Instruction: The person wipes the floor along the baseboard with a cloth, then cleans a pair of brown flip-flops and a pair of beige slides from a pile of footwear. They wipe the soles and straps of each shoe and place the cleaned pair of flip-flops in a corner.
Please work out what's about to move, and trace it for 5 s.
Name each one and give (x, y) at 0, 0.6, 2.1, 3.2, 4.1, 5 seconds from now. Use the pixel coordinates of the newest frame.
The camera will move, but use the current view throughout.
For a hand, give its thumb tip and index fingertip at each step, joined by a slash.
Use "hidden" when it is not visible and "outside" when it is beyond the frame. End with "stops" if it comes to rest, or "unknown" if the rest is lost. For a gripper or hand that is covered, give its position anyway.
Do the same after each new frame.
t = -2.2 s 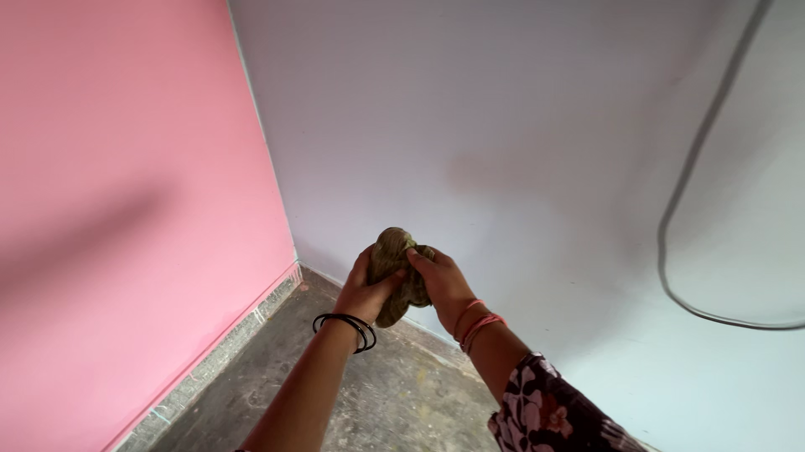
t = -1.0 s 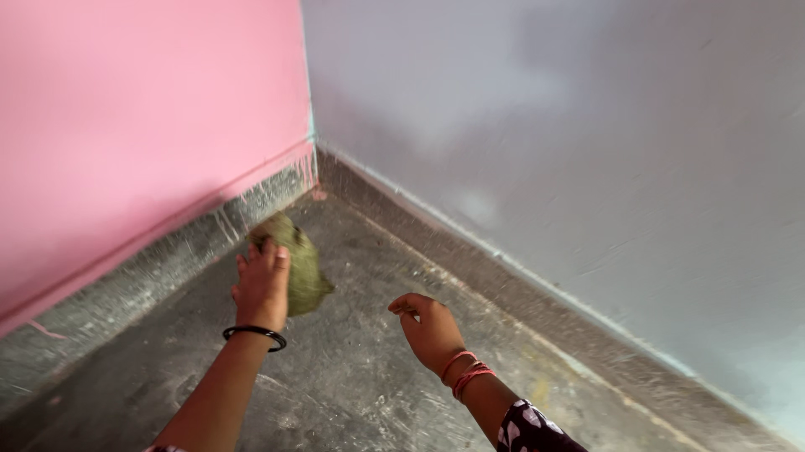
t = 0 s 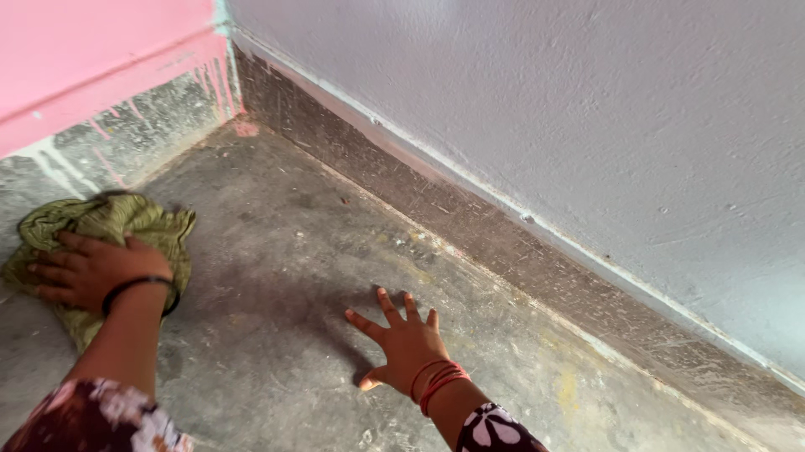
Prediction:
olive green cloth: (111, 245) (239, 148) (352, 208) (287, 190) (384, 286) (600, 410)
left hand: (133, 235)/(55, 236) (250, 168)/(217, 133) (320, 245)/(320, 197) (294, 220)/(278, 181) (366, 294)/(355, 264) (586, 393)/(571, 379)

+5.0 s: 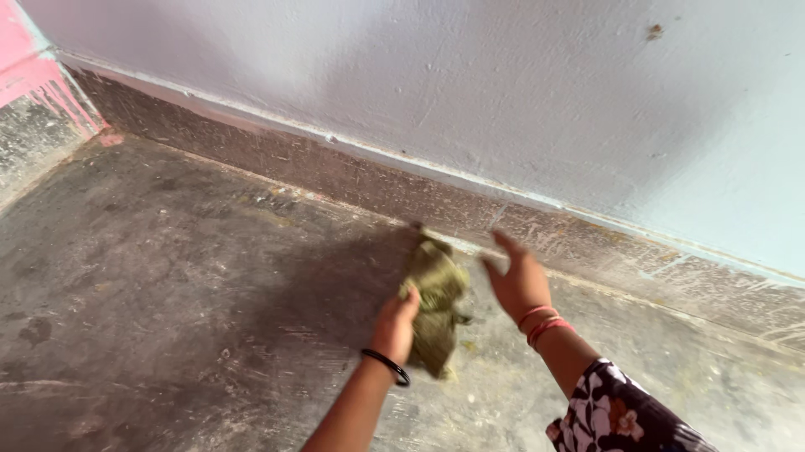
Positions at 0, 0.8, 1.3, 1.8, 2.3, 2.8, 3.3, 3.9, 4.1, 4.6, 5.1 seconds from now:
olive green cloth: (435, 299) (319, 265) (347, 236) (487, 271) (375, 258) (591, 304) (459, 326) (597, 318) (470, 279) (643, 339) (563, 403)
left hand: (411, 284)/(415, 283) (291, 285)/(279, 265) (325, 290)/(304, 264) (329, 299)/(310, 267) (327, 313)/(311, 264) (324, 314)/(309, 266) (320, 302)/(304, 264) (416, 320)/(407, 281) (433, 332)/(421, 291) (427, 336)/(417, 292) (447, 335)/(448, 294)
right hand: (474, 260)/(489, 229) (317, 302)/(310, 269) (342, 250)/(347, 223) (473, 269)/(484, 246) (372, 283)/(373, 252) (581, 321)/(582, 304) (461, 356)/(456, 342) (585, 357)/(589, 311) (472, 300)/(465, 283) (639, 356)/(645, 344) (568, 430)/(547, 396)

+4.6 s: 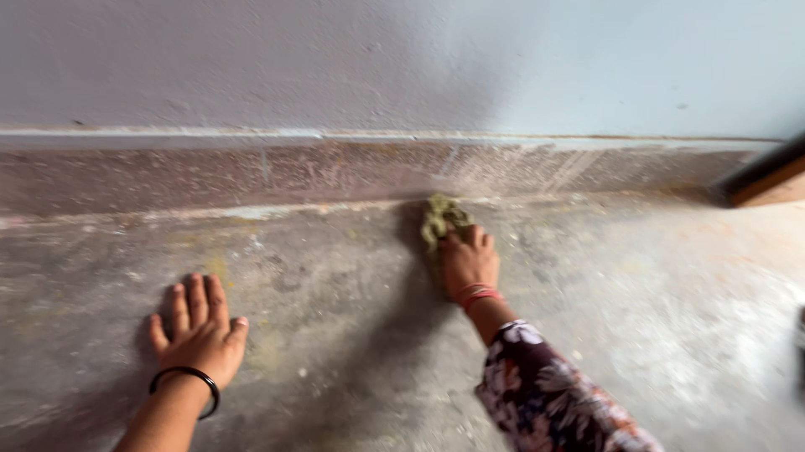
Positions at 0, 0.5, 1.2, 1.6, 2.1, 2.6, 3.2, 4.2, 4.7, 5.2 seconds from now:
olive green cloth: (444, 229) (369, 327) (603, 296) (444, 244) (569, 213) (474, 213) (699, 258) (772, 298) (801, 342) outside
left hand: (240, 319)/(209, 278) (262, 307)/(248, 264) (355, 285)/(339, 244) (427, 295)/(402, 263) (429, 303)/(405, 261) (424, 306)/(401, 265) (421, 302)/(398, 263) (487, 326)/(472, 288) (624, 367)/(597, 326) outside
right hand: (444, 246)/(448, 232) (381, 348)/(353, 328) (590, 305)/(590, 280) (457, 275)/(435, 246) (559, 233)/(555, 232) (483, 236)/(469, 225) (678, 267)/(696, 240) (764, 323)/(757, 291) outside outside

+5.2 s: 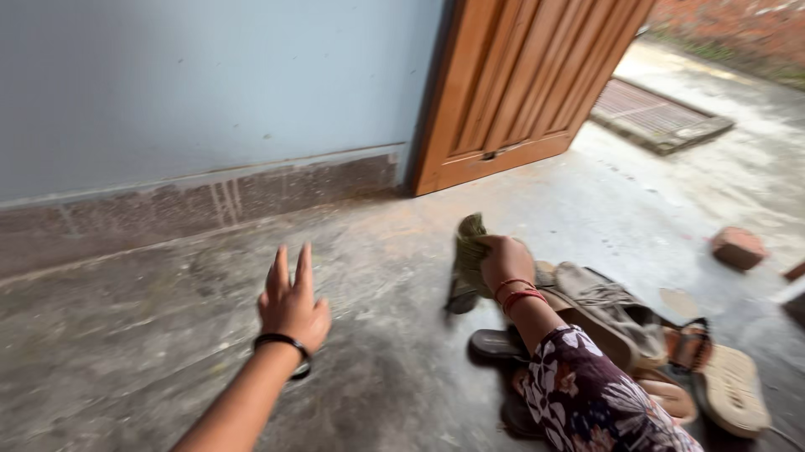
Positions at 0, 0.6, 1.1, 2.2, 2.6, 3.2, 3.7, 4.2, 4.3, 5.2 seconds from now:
olive green cloth: (469, 261) (529, 306) (479, 330) (375, 302) (342, 316) (362, 339) (375, 356) (354, 380) (338, 388) (358, 392)
brown flip-flop with black beaded straps: (468, 296) (468, 296) (468, 296) (452, 282) (393, 359) (382, 378) (381, 379) (371, 380) (370, 373) (368, 368)
left hand: (321, 297)/(306, 241) (474, 272)/(433, 239) (451, 303)/(430, 291) (362, 306)/(356, 289) (333, 329)/(324, 316) (364, 380)/(356, 346) (381, 388)/(368, 364) (348, 381)/(338, 372) (328, 382)/(321, 365) (357, 398)/(361, 376)
right hand: (493, 254)/(481, 238) (541, 254)/(530, 261) (493, 296)/(480, 297) (462, 318)/(466, 312) (423, 410)/(410, 389) (423, 443)/(404, 415) (378, 421)/(371, 390) (382, 370)/(375, 364) (386, 367)/(375, 359) (395, 369)/(375, 352)

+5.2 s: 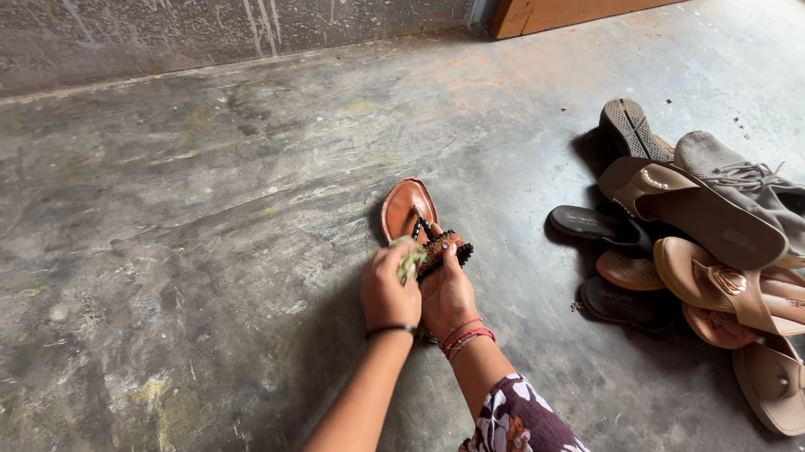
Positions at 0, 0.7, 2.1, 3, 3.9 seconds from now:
olive green cloth: (410, 262) (442, 251) (426, 245) (398, 263) (378, 278)
brown flip-flop with black beaded straps: (421, 239) (414, 221) (420, 227) (418, 238) (409, 238)
left hand: (408, 268)/(413, 246) (439, 249)/(446, 233) (448, 266)/(431, 244) (391, 278)/(388, 261) (362, 262)/(353, 255)
right hand: (454, 241)/(431, 221) (462, 240)/(425, 235) (449, 243)/(421, 237) (448, 243)/(421, 227) (430, 245)/(418, 247)

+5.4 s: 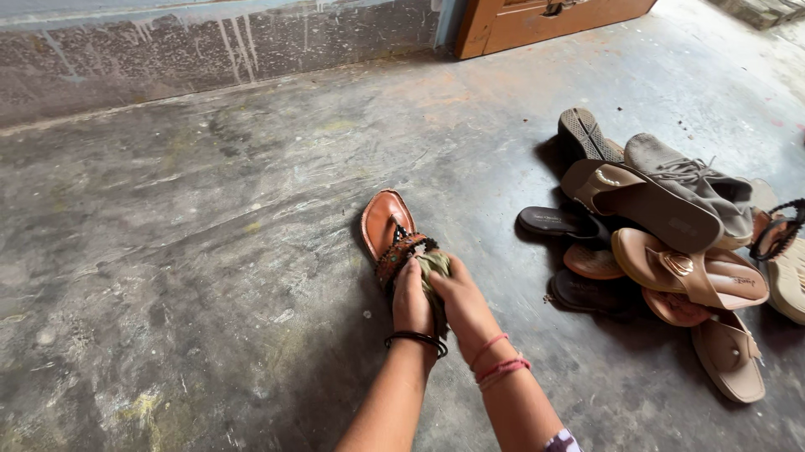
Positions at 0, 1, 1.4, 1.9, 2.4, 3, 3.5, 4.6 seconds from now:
olive green cloth: (434, 276) (420, 226) (380, 259) (386, 255) (424, 271) (416, 273) (412, 272) (435, 229)
left hand: (410, 263)/(429, 252) (395, 258)/(402, 251) (357, 262)/(384, 252) (357, 263)/(381, 252) (354, 262)/(372, 245) (348, 254)/(379, 244) (361, 248)/(382, 246) (399, 310)/(391, 276)
right hand: (433, 275)/(429, 259) (423, 234)/(422, 208) (392, 264)/(368, 256) (409, 258)/(378, 250) (431, 268)/(422, 245) (428, 282)/(413, 261) (425, 287)/(406, 270) (404, 252)/(385, 248)

